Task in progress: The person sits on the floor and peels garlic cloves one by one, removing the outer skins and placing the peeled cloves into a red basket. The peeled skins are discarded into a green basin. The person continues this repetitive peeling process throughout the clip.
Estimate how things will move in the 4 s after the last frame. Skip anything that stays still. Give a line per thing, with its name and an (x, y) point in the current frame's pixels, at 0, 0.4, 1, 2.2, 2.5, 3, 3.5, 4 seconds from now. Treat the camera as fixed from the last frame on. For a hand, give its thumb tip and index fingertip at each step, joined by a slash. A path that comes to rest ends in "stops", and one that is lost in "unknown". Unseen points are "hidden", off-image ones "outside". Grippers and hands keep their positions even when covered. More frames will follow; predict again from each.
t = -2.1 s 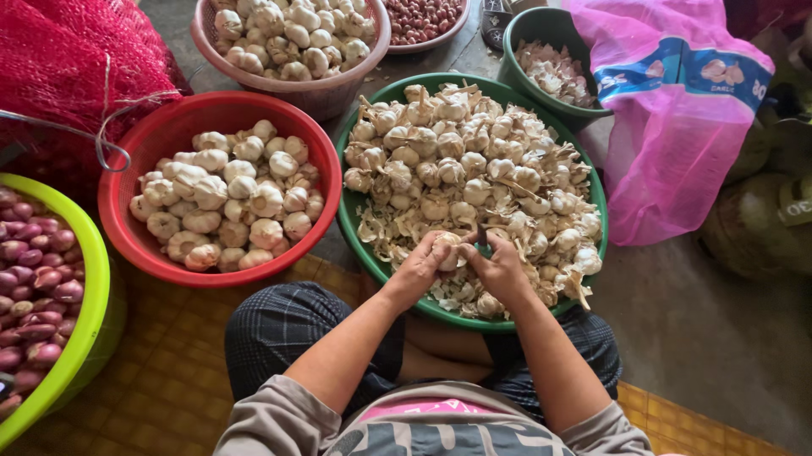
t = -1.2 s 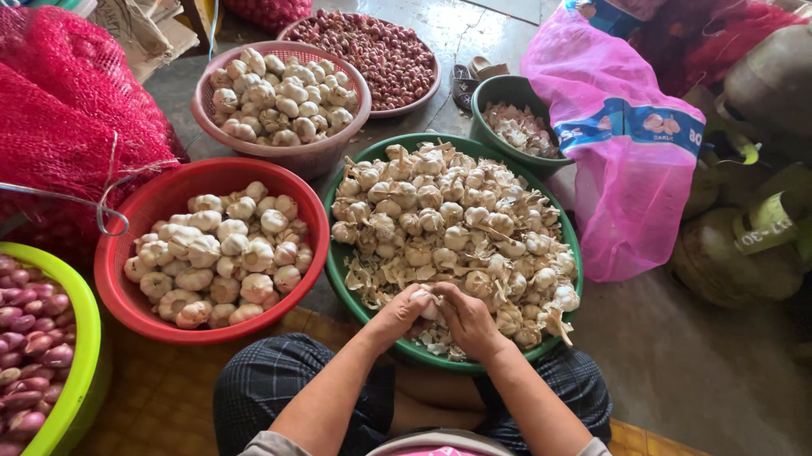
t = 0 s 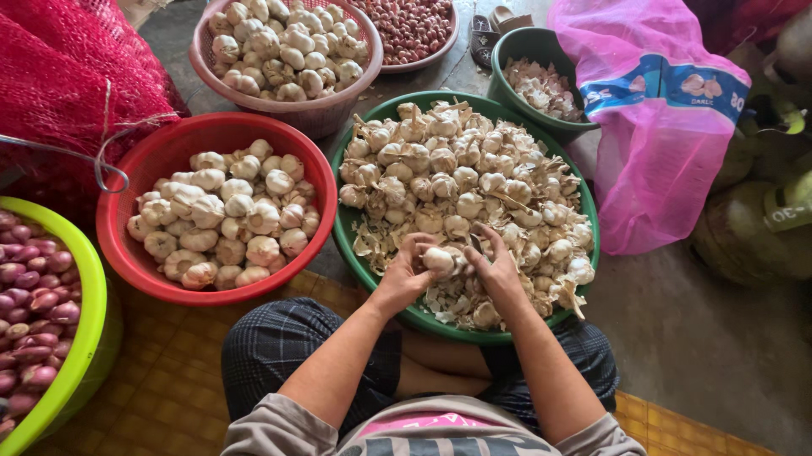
small knife with teal handle: (477, 246) (480, 248) (460, 258) (493, 247) (492, 257) (472, 258) (489, 246) (483, 245)
left hand: (444, 275)/(436, 242) (444, 273)/(437, 243) (444, 266)/(433, 251) (434, 252)/(434, 259) (445, 286)/(452, 259) (440, 252)/(450, 250) (450, 261)/(443, 238) (454, 277)/(448, 247)
right hand: (467, 255)/(473, 235) (467, 249)/(465, 241) (454, 261)/(452, 256) (476, 245)/(480, 236) (476, 259)/(478, 256) (451, 263)/(456, 250) (472, 245)/(472, 252) (464, 245)/(461, 250)

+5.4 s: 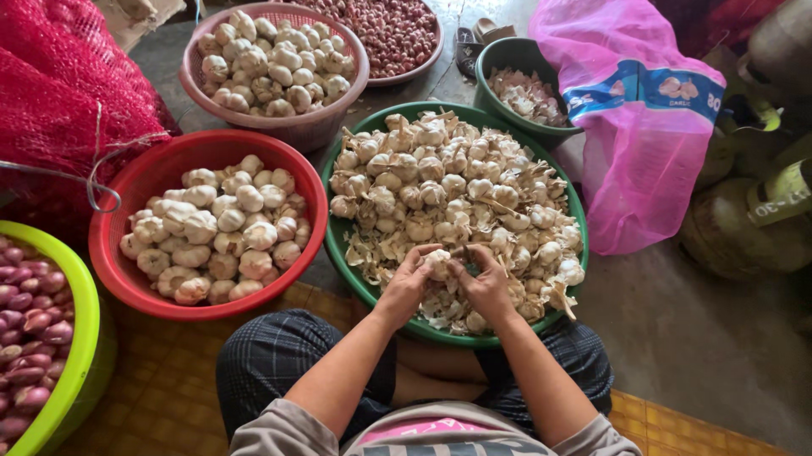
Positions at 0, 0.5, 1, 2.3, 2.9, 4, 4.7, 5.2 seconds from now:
small knife with teal handle: (466, 261) (465, 265) (454, 273) (465, 263) (472, 255) (454, 270) stops
left hand: (432, 262)/(441, 247) (424, 264)/(428, 254) (429, 252)/(427, 265) (445, 291)/(441, 263) (443, 278)/(434, 253) (442, 281)/(433, 260) (444, 280)/(436, 262) (447, 283)/(440, 264)
right hand: (449, 260)/(453, 247) (448, 269)/(461, 237) (434, 274)/(437, 270) (445, 273)/(447, 260) (458, 256)/(455, 251) (448, 267)/(445, 262) (453, 265)/(448, 254) (459, 263)/(455, 255)

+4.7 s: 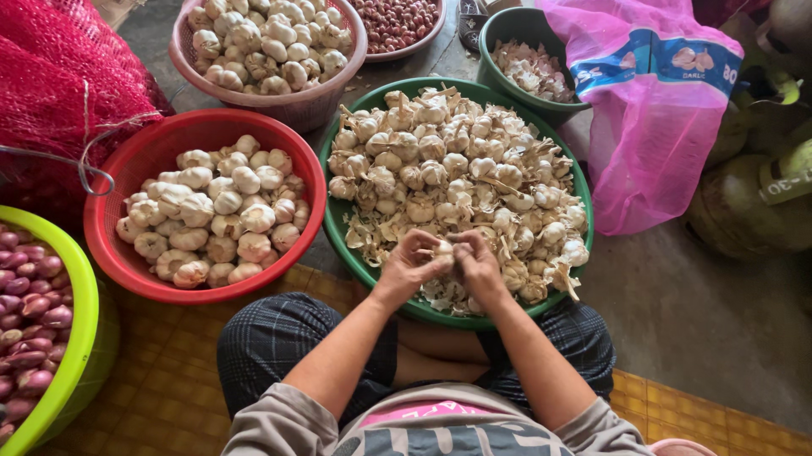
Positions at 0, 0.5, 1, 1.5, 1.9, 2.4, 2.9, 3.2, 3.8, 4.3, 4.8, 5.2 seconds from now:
small knife with teal handle: (459, 250) (458, 246) (450, 251) (475, 262) (468, 256) (442, 250) (391, 230) (392, 243) (368, 232) (388, 264) (385, 271) (425, 260)
handful of garlic skins: hidden hidden hidden hidden hidden hidden (411, 273) (415, 278) (417, 299) (513, 179) (536, 77) (535, 77)
left hand: (446, 262)/(438, 244) (449, 265)/(442, 246) (441, 259)/(432, 237) (446, 258)/(436, 239) (440, 256)/(424, 235) (455, 257)/(453, 239) (410, 227)/(412, 229) (409, 239)/(412, 241) (387, 230)/(392, 232) (397, 262)/(403, 266) (389, 275)/(395, 267) (421, 265)/(424, 242)
right hand: (455, 246)/(450, 236) (461, 245)/(457, 236) (453, 254)/(447, 244) (476, 246)/(461, 234) (471, 244)/(463, 235) (469, 237)/(474, 199) (411, 292)/(416, 243) (414, 294)/(409, 250) (420, 308)/(421, 297) (519, 166)/(515, 175) (554, 47)/(578, 35) (438, 272)/(430, 216)

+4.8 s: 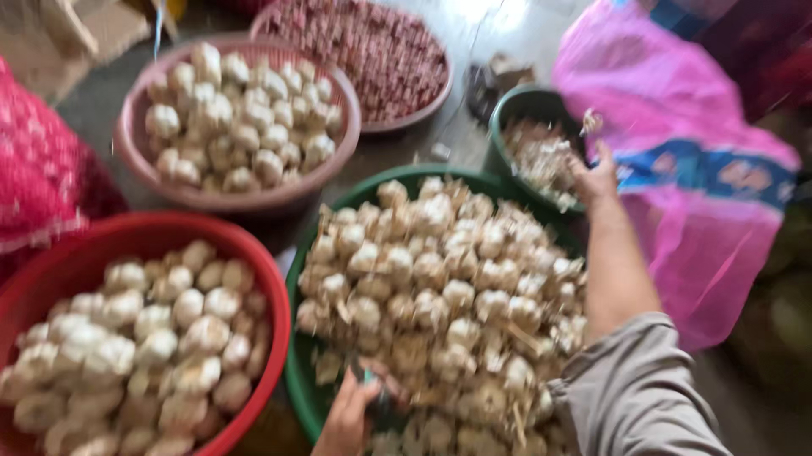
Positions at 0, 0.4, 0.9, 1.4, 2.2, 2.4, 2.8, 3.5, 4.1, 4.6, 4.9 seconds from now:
small knife with teal handle: (368, 380) (416, 389) (549, 386) (475, 383) (457, 392) (457, 384) (478, 368) (462, 363) (464, 359) (471, 366) (483, 369)
garlic bulb: outside outside (482, 451) (440, 401) (425, 412) (432, 413) (437, 395) (427, 398) (430, 392) (433, 397) (436, 404)
handful of garlic skins: (553, 165) (557, 182) (557, 182) (557, 182) hidden hidden hidden hidden hidden hidden hidden
left hand: (372, 386)/(380, 374) (411, 384)/(416, 352) (488, 439)/(491, 413) (443, 372)/(451, 359) (427, 364)/(439, 375) (433, 375)/(439, 386) (446, 385)/(449, 359) (428, 356)/(431, 358) (421, 350)/(430, 356) (445, 390)/(431, 362) (437, 380)/(435, 356)
right hand: (574, 132)/(601, 120) (431, 419)/(424, 346) (526, 395)/(521, 378) (463, 388)/(466, 373) (455, 399)/(453, 368) (452, 384)/(453, 365) (480, 346)/(473, 339) (443, 372)/(447, 367) (442, 367)/(441, 364) (454, 376)/(454, 353) (461, 365)/(459, 357)

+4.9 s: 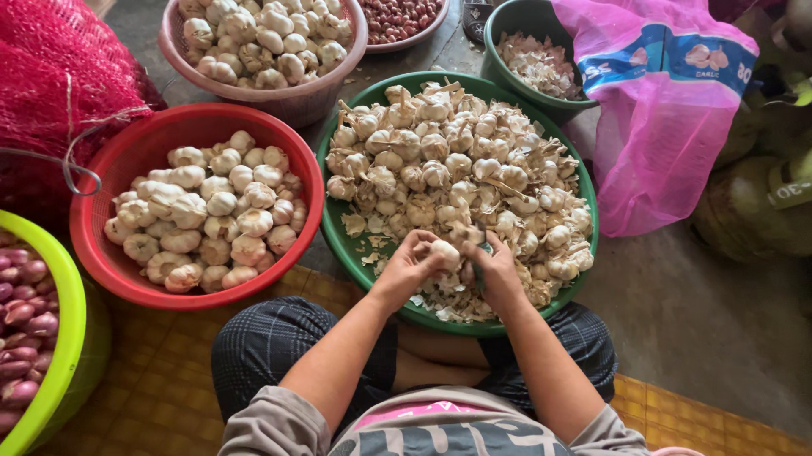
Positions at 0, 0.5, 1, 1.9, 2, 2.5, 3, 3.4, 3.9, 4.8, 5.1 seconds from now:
small knife with teal handle: (482, 250) (480, 244) (463, 253) (456, 249) (459, 249) (457, 249) (472, 255) (470, 252) (470, 257) (480, 253) (467, 260)
left hand: (443, 257)/(440, 243) (430, 245)/(443, 239) (445, 261)/(436, 238) (424, 241)/(435, 237) (427, 244)/(438, 233) (434, 248)/(440, 238) (443, 254)/(440, 237) (443, 258)/(442, 242) (443, 262)/(439, 243) (439, 260)/(436, 242) (440, 255)/(444, 253)
right hand: (463, 247)/(461, 243) (466, 247)/(466, 231) (458, 256)/(452, 239) (456, 260)/(451, 238) (458, 261)/(452, 237) (460, 254)/(454, 238) (471, 260)/(459, 236) (469, 259)/(463, 243) (466, 263)/(459, 242) (462, 258)/(460, 250) (449, 263)/(451, 261)

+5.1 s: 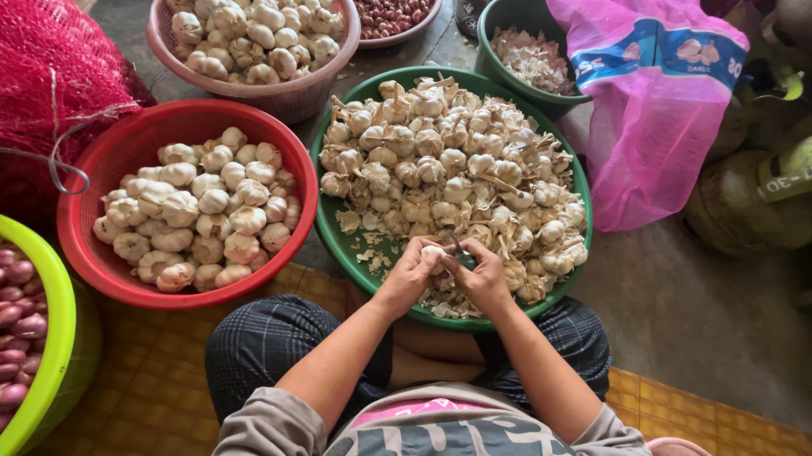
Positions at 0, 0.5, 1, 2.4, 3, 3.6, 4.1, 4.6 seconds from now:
small knife with teal handle: (462, 256) (462, 257) (507, 236) (481, 259) (479, 245) (455, 253) (455, 257) (464, 252)
garlic bulb: (433, 257) (435, 252) (179, 207) stops
left hand: (436, 251)/(439, 249) (432, 246)/(437, 242) (449, 270)/(449, 240) (426, 258)/(430, 247) (448, 258)/(450, 244) (431, 245)/(435, 250) (448, 259)/(442, 257) (444, 256)/(453, 251)
right hand: (444, 259)/(446, 257) (444, 259)/(449, 234) (489, 243)/(489, 228) (472, 262)/(475, 240) (461, 244)/(460, 239) (455, 259)/(452, 236) (458, 252)/(456, 247) (470, 234)/(463, 245)

